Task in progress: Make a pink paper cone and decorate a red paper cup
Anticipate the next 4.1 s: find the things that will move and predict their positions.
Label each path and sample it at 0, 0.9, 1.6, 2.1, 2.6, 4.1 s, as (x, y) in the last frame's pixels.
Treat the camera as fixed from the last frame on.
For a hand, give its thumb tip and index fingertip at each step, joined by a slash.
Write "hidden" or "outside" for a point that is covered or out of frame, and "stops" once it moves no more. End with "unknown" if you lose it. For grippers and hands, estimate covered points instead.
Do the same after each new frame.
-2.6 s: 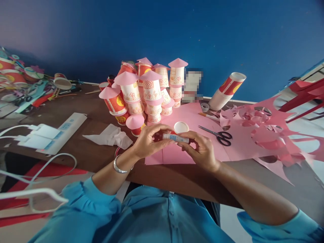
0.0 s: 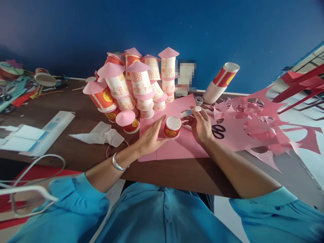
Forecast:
left hand: (170, 139)/(166, 115) (155, 133)/(159, 117) (169, 134)/(167, 112) (151, 139)/(155, 135) (158, 122)/(163, 120) (178, 140)/(176, 123)
right hand: (193, 106)/(191, 109) (195, 106)/(190, 108) (194, 107)/(190, 108) (193, 108)/(189, 109) (192, 109)/(188, 109) (184, 117)/(191, 116)

